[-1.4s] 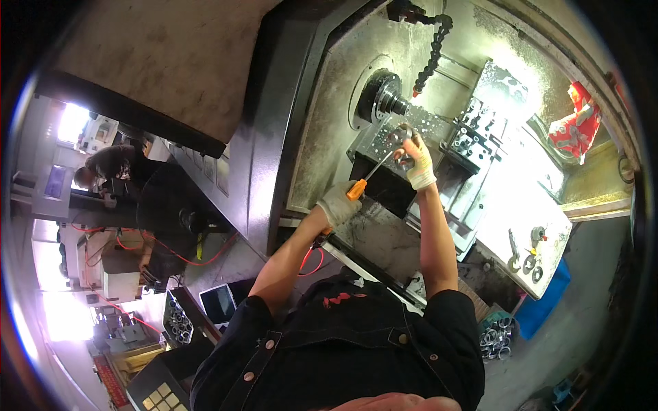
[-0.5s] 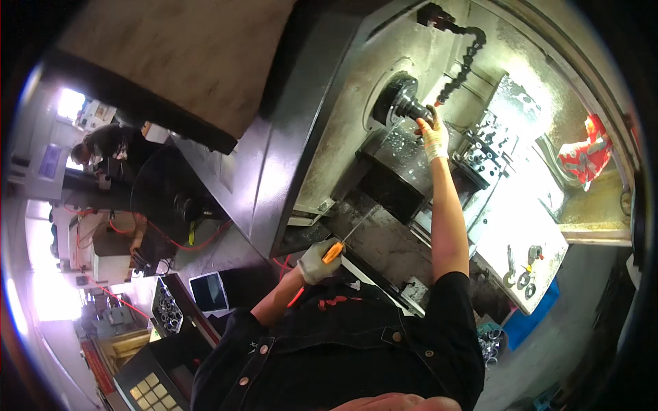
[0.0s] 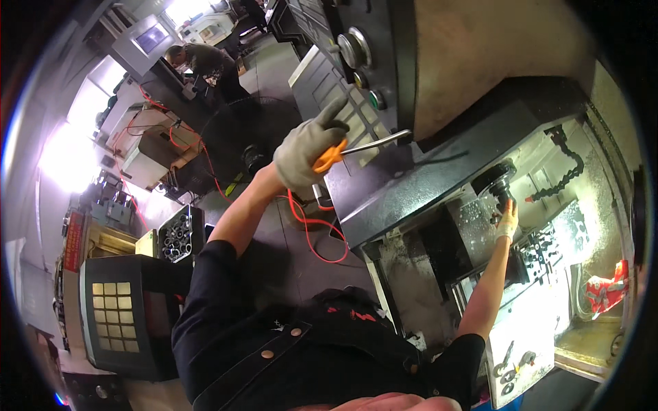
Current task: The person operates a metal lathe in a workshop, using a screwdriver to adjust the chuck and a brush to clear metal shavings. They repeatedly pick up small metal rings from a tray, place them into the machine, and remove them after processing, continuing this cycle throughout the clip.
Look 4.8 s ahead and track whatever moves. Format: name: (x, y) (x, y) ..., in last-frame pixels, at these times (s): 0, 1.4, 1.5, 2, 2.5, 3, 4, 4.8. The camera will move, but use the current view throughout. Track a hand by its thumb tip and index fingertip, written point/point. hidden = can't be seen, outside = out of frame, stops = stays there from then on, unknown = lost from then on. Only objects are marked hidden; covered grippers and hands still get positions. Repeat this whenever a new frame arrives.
orange-handled screwdriver: (352, 151) (399, 143) (376, 144) (341, 303) (363, 383) (361, 404) (280, 370) (212, 280)
grey sliding lathe door with grid window: (380, 164) (354, 167) (349, 152) (447, 336) stops
small metal ring: (507, 203) (470, 212) (470, 212) hidden hidden hidden hidden hidden
small metal ring: hidden (357, 277) (355, 282) (370, 335) (397, 396) outside hidden hidden
left hand: (331, 151)/(345, 140) (366, 162)/(380, 143) (351, 173)/(365, 147) (327, 312)/(336, 309) (345, 380)/(356, 382) (346, 397)/(357, 402) (282, 359)/(285, 368) (219, 277)/(213, 282)
right hand: (510, 198)/(510, 196) (353, 251)/(359, 251) (354, 255)/(361, 256) (394, 330)/(391, 319) (400, 405)/(408, 399) outside (262, 329)/(261, 327) (194, 249)/(193, 250)

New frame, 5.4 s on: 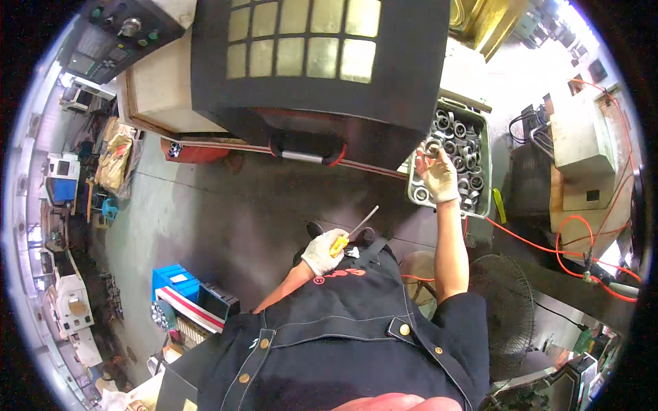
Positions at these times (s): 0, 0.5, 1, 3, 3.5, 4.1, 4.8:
orange-handled screwdriver: (351, 233) (285, 215) (269, 191) (290, 88) (288, 70) (281, 68) (332, 33)
dark sliding lathe door with grid window: (317, 70) (300, 64) (227, 76) (197, 46) stops
small metal ring: (432, 148) hidden hidden (297, 58) (313, 17) (313, 17) hidden
left hand: (343, 251)/(344, 235) (279, 232)/(280, 216) (267, 209)/(265, 196) (286, 103)/(284, 99) (287, 84)/(281, 84) (280, 81)/(275, 80) (326, 43)/(323, 45)
right hand: (444, 150)/(436, 146) (427, 126)/(419, 116) (332, 104)/(326, 98) (303, 51)/(296, 57) (296, 18)/(308, 18) (297, 21)/(308, 20) (320, 53)/(314, 55)

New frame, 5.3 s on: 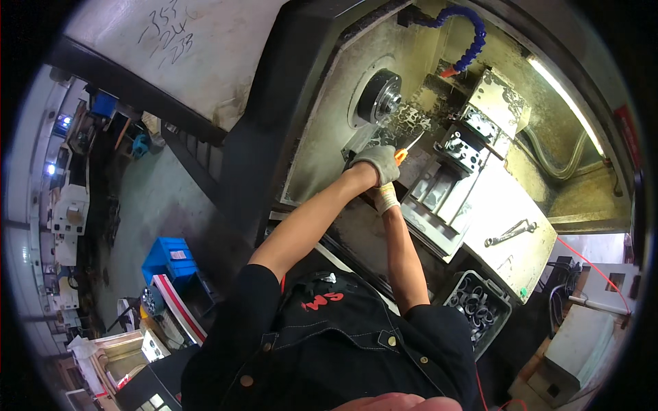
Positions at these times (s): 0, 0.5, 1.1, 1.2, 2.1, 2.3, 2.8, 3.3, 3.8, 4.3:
orange-handled screwdriver: (406, 150) (370, 152) (367, 147) (366, 148) (362, 159) (365, 162) (355, 182) (335, 215) (200, 199) (196, 151)
small metal ring: hidden (395, 141) (406, 110) (405, 109) (399, 105) (401, 104) (400, 105) (397, 105) (398, 105) (392, 108)
small metal ring: hidden (386, 161) (401, 128) (400, 129) hidden hidden hidden hidden hidden hidden
left hand: (392, 166)/(389, 160) (359, 173)/(354, 165) (353, 167)/(348, 161) (354, 168)/(348, 160) (350, 178)/(345, 172) (352, 183)/(347, 176) (346, 203)/(341, 192) (331, 234)/(328, 220) (202, 220)/(198, 202) (203, 176)/(185, 150)
right hand: (374, 166)/(370, 166) (393, 141)/(391, 140) (401, 109)/(410, 104) (400, 109)/(408, 104) (388, 110)/(397, 100) (390, 107)/(399, 97) (389, 108)/(396, 99) (390, 107)/(395, 102) (398, 102)/(399, 107) (391, 109)/(395, 106)

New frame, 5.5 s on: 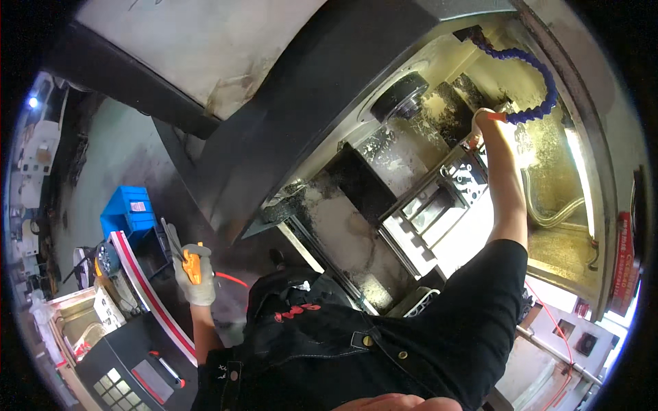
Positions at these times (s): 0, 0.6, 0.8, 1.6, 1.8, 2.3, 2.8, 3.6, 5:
orange-handled screwdriver: (184, 254) (212, 254) (217, 250) (334, 247) (381, 204) (391, 191) (393, 175) (344, 209) (333, 195)
small metal ring: hidden hidden hidden (453, 125) (459, 132) (457, 127) (423, 151) (369, 187) (416, 111)
left hand: (203, 257)/(195, 246) (226, 263)/(222, 257) (229, 259)/(220, 243) (316, 268)/(321, 247) (362, 222)/(362, 211) (375, 208)/(373, 199) (385, 200)/(385, 184) (328, 226)/(326, 217) (323, 217)/(321, 196)
right hand: (471, 124)/(479, 115) (479, 107)/(489, 104) (479, 100)/(486, 98) (462, 106)/(457, 107) (466, 110)/(461, 111) (454, 122)/(462, 125) (413, 162)/(426, 151) (378, 174)/(368, 176) (419, 108)/(416, 109)

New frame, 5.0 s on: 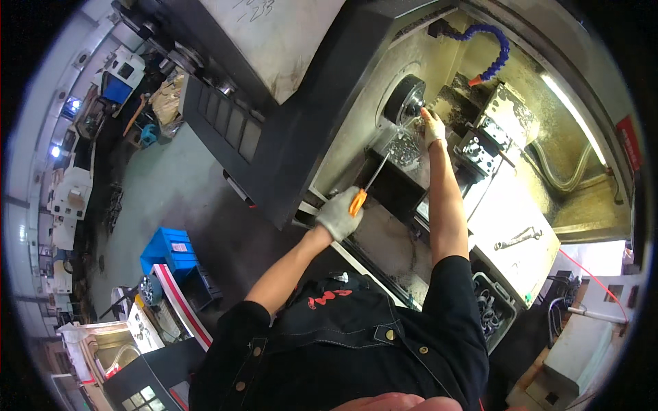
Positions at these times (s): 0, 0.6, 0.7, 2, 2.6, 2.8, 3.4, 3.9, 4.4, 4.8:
orange-handled screwdriver: (367, 188) (233, 214) (234, 164) (272, 281) (313, 330) (295, 340) (243, 337) (206, 331) (187, 320) (185, 325)
dark sliding lathe door with grid window: (267, 139) (267, 139) (267, 139) (313, 176) (395, 264) (395, 264) (395, 264) (395, 264) hidden hidden
small metal ring: hidden hidden hidden (351, 293) (366, 330) (330, 321) (238, 294) (195, 289) (181, 294) (168, 312)
left hand: (361, 208)/(357, 191) (251, 233)/(249, 225) (235, 182)/(230, 167) (278, 296)/(276, 288) (301, 339)/(307, 333) (288, 353)/(290, 346) (245, 354)/(245, 344) (213, 345)/(211, 338) (195, 329)/(193, 326) (192, 330)/(191, 330)
right hand: (424, 106)/(422, 109) (429, 108)/(429, 109) (410, 136)/(407, 136) (354, 281)/(363, 270) (376, 328)/(370, 323) (340, 316)/(328, 310) (234, 297)/(236, 285) (195, 289)/(191, 286) (173, 290)/(180, 297) (162, 308)/(167, 312)

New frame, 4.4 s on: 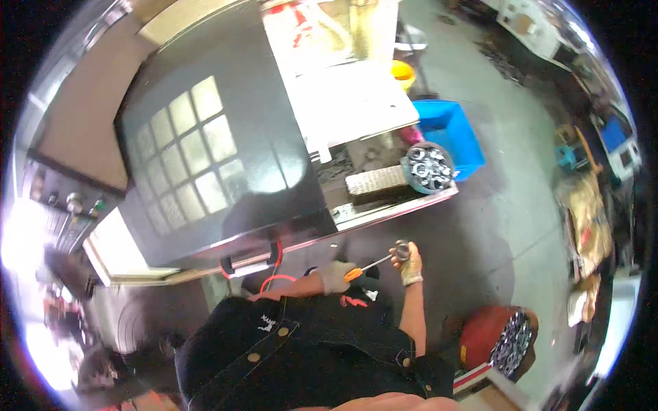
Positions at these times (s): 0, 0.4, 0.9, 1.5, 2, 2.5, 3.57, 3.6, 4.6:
orange-handled screwdriver: (365, 268) (358, 270) (313, 272) (270, 294) (245, 248) (242, 126) (229, 182) (228, 182) (226, 187)
grey sliding lathe door with grid window: (211, 154) (211, 154) (202, 181) (159, 210) (139, 228) stops
small metal ring: hidden hidden hidden hidden (209, 132) (209, 132) (217, 132) (216, 133) (222, 144)
small metal ring: (402, 252) (387, 221) hidden hidden (243, 229) (291, 205) (234, 120) (232, 121) (232, 136)
left hand: (347, 283)/(353, 274) (348, 288)/(348, 277) (310, 287)/(305, 276) (268, 303)/(265, 293) (253, 260)/(246, 253) (243, 140)/(243, 143) (233, 196)/(231, 196) stops
right hand: (413, 241)/(399, 243) (395, 209)/(387, 219) (337, 189)/(327, 183) (283, 208)/(275, 209) (243, 219)/(240, 228) (296, 197)/(294, 206) (218, 127)/(225, 128) (217, 126)/(224, 126) (220, 141)/(224, 138)

